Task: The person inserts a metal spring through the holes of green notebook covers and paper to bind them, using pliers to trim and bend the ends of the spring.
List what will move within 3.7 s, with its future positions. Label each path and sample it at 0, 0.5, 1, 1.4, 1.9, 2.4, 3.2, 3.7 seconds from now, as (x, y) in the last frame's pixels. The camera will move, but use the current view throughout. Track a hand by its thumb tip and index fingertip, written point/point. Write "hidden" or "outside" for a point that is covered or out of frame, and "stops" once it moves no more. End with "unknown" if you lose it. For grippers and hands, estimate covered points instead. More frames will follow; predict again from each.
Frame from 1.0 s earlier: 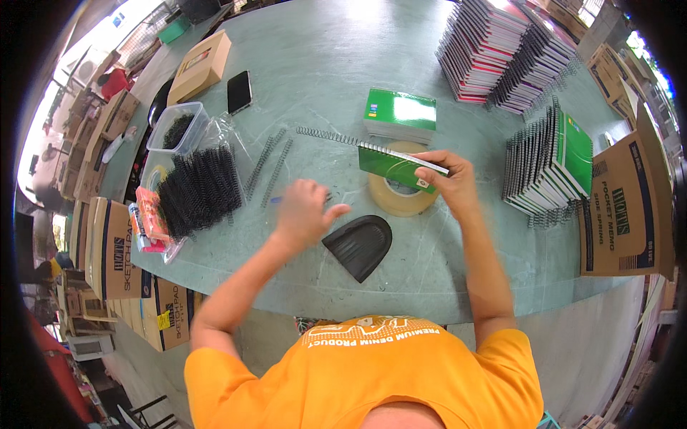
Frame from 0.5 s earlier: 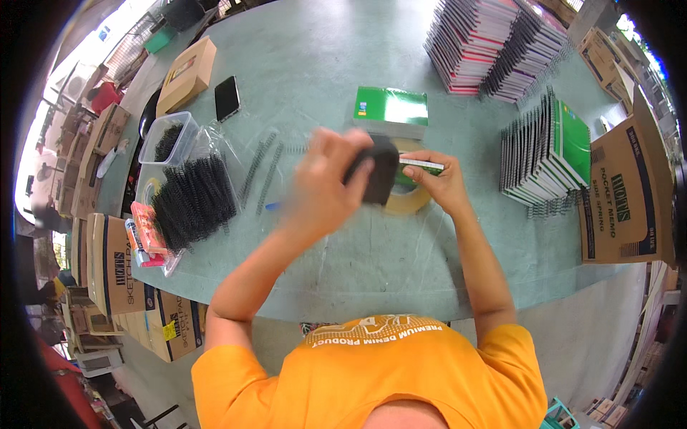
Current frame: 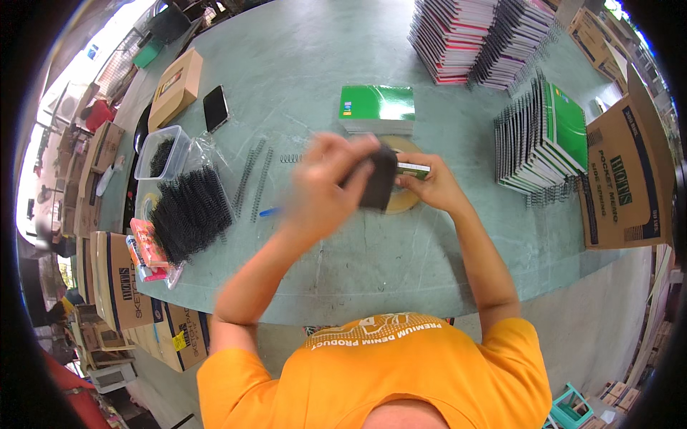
green notebook: (406, 172) (412, 173) (397, 170) (398, 174) (383, 173) (385, 175) (572, 111) (572, 123)
black rubber pad: (372, 176) (378, 158) (376, 241) stops
black metal binding spring: (333, 160) (351, 155) (372, 149) (371, 162) (372, 160) (367, 166) (552, 103) (554, 109)
left hand: (359, 160)/(365, 136) (373, 149)/(374, 123) (378, 169)/(383, 148) (398, 169)/(392, 153) (417, 174)/(421, 159) (406, 176)/(408, 163) (393, 175)/(393, 149) (378, 184)/(379, 174)
right hand: (393, 180)/(384, 162) (394, 180)/(381, 157) (404, 168)/(392, 147) (411, 178)/(406, 164) (413, 179)/(412, 171) (408, 182)/(409, 168) (540, 127)/(550, 106) (405, 111)/(397, 92)

